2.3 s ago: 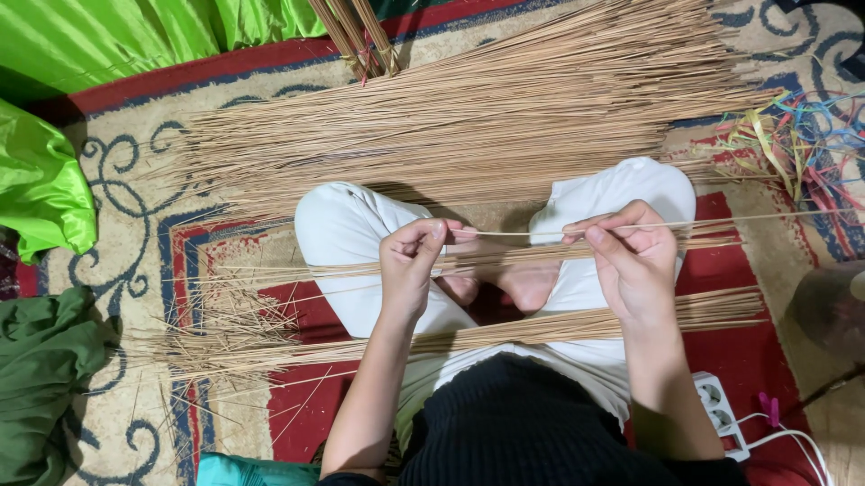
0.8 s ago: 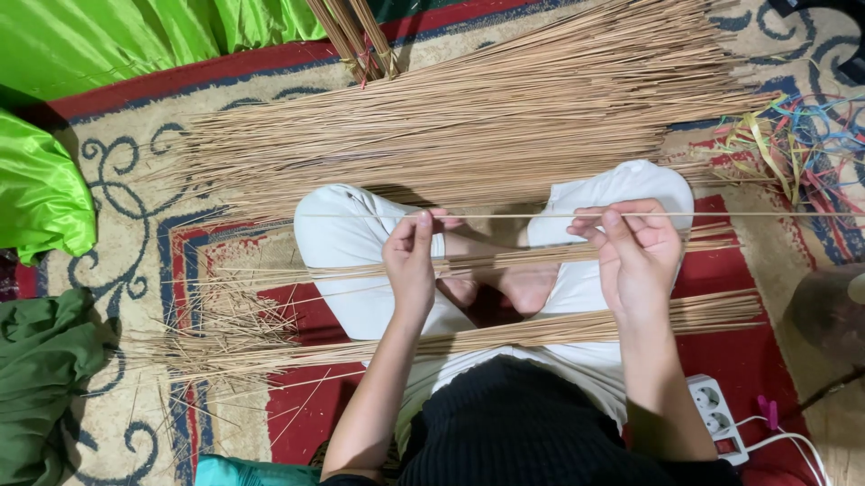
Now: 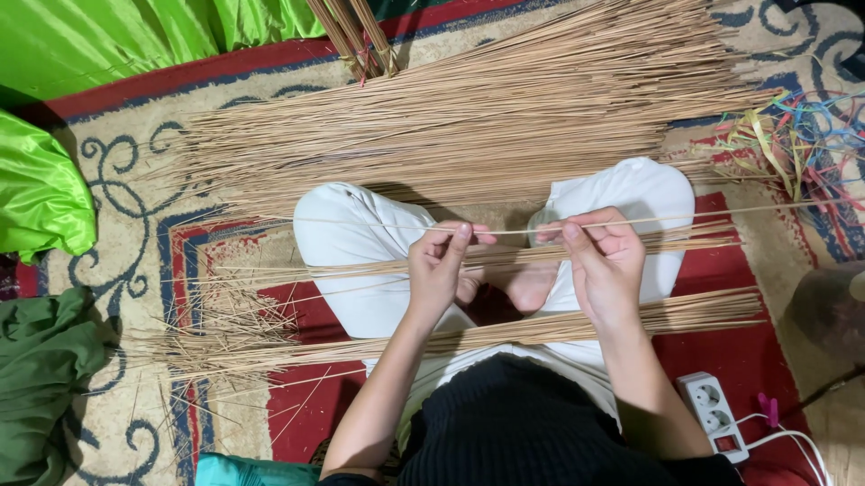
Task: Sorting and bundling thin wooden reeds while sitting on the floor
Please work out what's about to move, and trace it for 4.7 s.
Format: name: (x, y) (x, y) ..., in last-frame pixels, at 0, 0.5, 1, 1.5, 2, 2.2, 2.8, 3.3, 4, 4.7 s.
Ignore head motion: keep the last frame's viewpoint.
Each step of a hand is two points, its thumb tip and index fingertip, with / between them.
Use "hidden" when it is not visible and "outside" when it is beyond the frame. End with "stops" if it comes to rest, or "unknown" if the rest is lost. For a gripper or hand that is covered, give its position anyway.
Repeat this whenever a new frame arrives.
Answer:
thin wooden reed: (595, 224) (573, 219) (528, 235) (513, 222) (490, 238) (481, 219) (428, 240) (396, 233) (408, 248) (400, 250)
left hand: (468, 222)/(479, 225) (445, 216)/(459, 224) (468, 223)/(487, 231) (458, 221)/(475, 218) (479, 228)/(493, 232) (435, 211)/(454, 216) (476, 229)/(488, 225) (478, 230)/(494, 233) (504, 253)/(485, 240) (510, 254)/(500, 238)
right hand: (568, 224)/(573, 222) (595, 216)/(599, 212) (571, 226)/(576, 222) (607, 213)/(610, 209) (586, 219)/(589, 217) (605, 210)/(606, 206) (566, 220)/(571, 218) (566, 227)/(571, 225) (567, 240)/(572, 235) (564, 238)/(568, 233)

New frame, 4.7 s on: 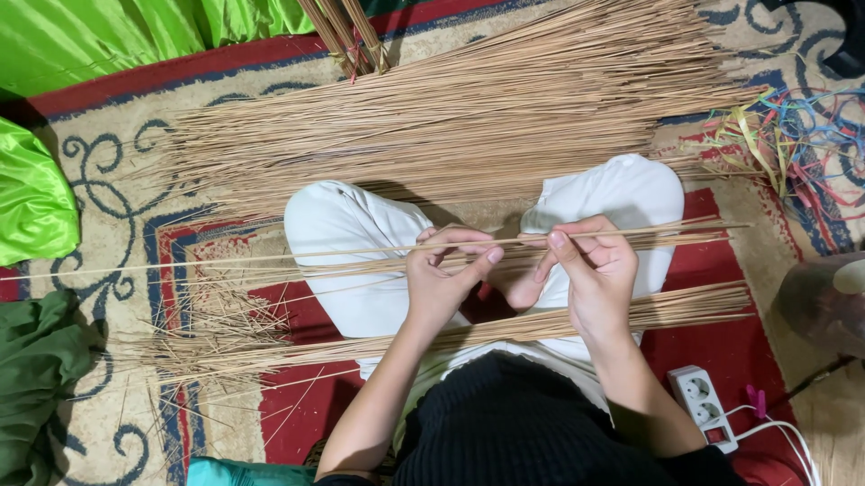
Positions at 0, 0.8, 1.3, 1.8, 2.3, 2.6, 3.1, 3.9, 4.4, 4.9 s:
thin wooden reed: (392, 248) (334, 247) (333, 233) (349, 208) (426, 205) (436, 196) (434, 240) (435, 248) (431, 242) (431, 242)
left hand: (503, 251)/(492, 235) (479, 233)/(477, 226) (458, 223)/(466, 226) (380, 202)/(392, 208) (375, 208)/(328, 205) (392, 195)/(378, 186) (424, 247)/(424, 244) (438, 255)/(435, 256) (420, 247)/(417, 250) (419, 247)/(417, 247)
right hand: (555, 234)/(560, 230) (558, 222)/(558, 226) (605, 216)/(566, 224) (644, 196)/(619, 197) (627, 198)/(670, 193) (643, 190)/(648, 182) (589, 237)/(590, 234) (587, 234)/(584, 227) (582, 230)/(573, 227) (580, 227)/(573, 224)

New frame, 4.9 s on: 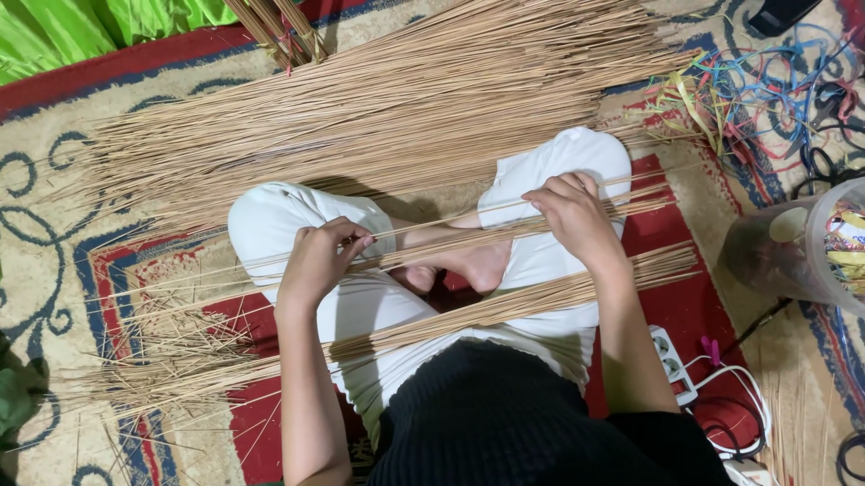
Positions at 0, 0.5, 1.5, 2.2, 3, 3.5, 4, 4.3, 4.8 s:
left hand: (373, 241)/(371, 241) (388, 243)/(387, 246) (413, 255)/(407, 253) (408, 260)/(400, 251) (403, 262)/(396, 257) (392, 255)/(388, 252) (399, 253)/(391, 256) (408, 262)/(386, 263) (400, 263)/(393, 255)
right hand: (533, 204)/(527, 201) (515, 212)/(506, 211) (515, 230)/(515, 225) (517, 233)/(516, 233) (518, 235)/(516, 229) (514, 240)/(514, 236) (518, 232)/(514, 222) (512, 247)/(513, 237) (519, 240)/(520, 231)

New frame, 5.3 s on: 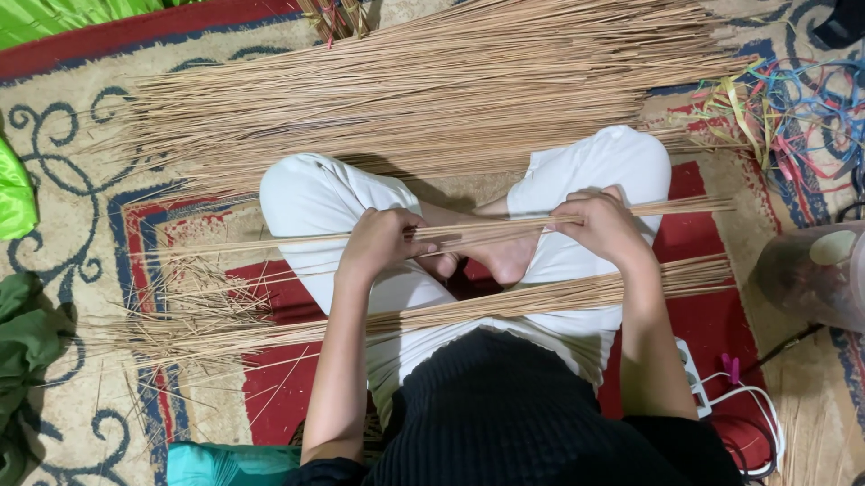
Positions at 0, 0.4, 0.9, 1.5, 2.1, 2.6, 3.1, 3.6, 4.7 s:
thin wooden reed: hidden hidden hidden hidden (458, 104) (445, 114) (403, 157) (358, 163) (357, 178)
left hand: (432, 251)/(425, 238) (421, 237)/(414, 229) (433, 222)/(430, 208) (424, 152)/(428, 131) (414, 123)/(413, 124) (395, 125)/(386, 130) (413, 158)/(387, 149) (404, 168)/(385, 148) (429, 174)/(416, 163)
right hand: (550, 229)/(550, 225) (544, 243)/(555, 224) (536, 232)/(534, 208) (529, 125)/(524, 132) (549, 99)/(539, 95) (686, 86)/(720, 106) (646, 142)/(647, 135) (634, 155)/(626, 143) (612, 163)/(614, 153)

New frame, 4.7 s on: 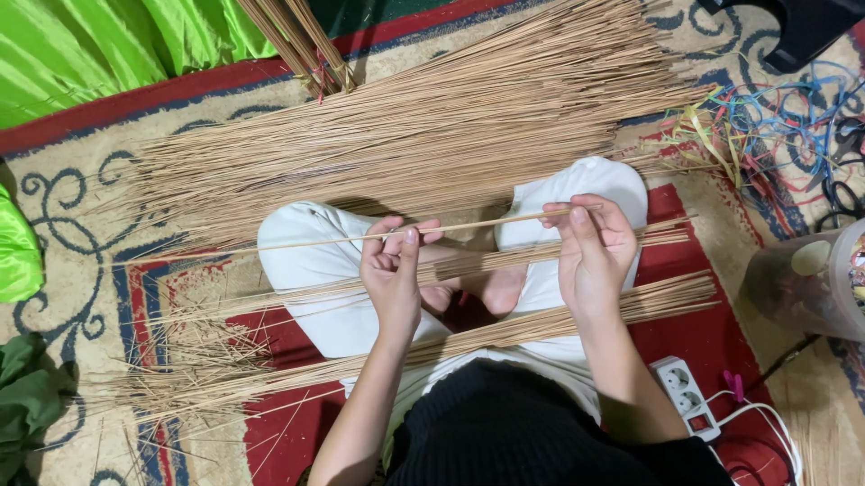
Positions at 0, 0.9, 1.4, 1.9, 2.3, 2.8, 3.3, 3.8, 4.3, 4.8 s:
thin wooden reed: (345, 239) (365, 234) (390, 246) (361, 257) (385, 256) (387, 268) (386, 265) stops
left hand: (410, 231)/(398, 221) (386, 230)/(382, 217) (431, 242)/(434, 231) (439, 244)/(441, 228) (434, 246)/(436, 236) (461, 261)/(458, 248) (454, 257)/(452, 247) (445, 253)/(445, 244) stops
right hand: (576, 211)/(578, 201) (630, 199)/(635, 189) (538, 226)/(534, 224) (546, 221)/(542, 220) (556, 221)/(554, 218) (508, 248)/(513, 239) (516, 248)/(510, 234) (511, 248)/(515, 245) stops

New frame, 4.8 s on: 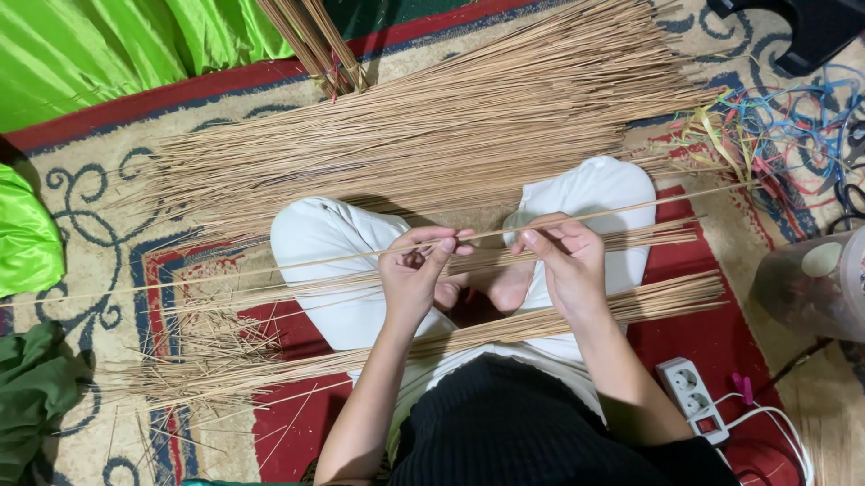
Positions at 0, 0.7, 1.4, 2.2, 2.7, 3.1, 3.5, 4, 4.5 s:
thin wooden reed: (399, 250) (399, 248) (404, 253) (414, 249) (440, 245) (434, 238) (435, 239) (458, 229) (464, 244)
left hand: (455, 240)/(454, 231) (453, 237)/(454, 226) (462, 243)/(461, 233) (461, 241)/(462, 230) (466, 244)/(465, 233) (448, 236)/(449, 225) (451, 234)/(454, 224) (447, 248)/(444, 227) (454, 250)/(452, 252)
right hand: (523, 234)/(526, 230) (524, 231)/(521, 228) (527, 232)/(528, 225) (535, 227)/(521, 224) (522, 235)/(534, 226) (565, 203)/(629, 192) (541, 211)/(549, 206) (551, 214)/(570, 221) (524, 225)/(572, 230)

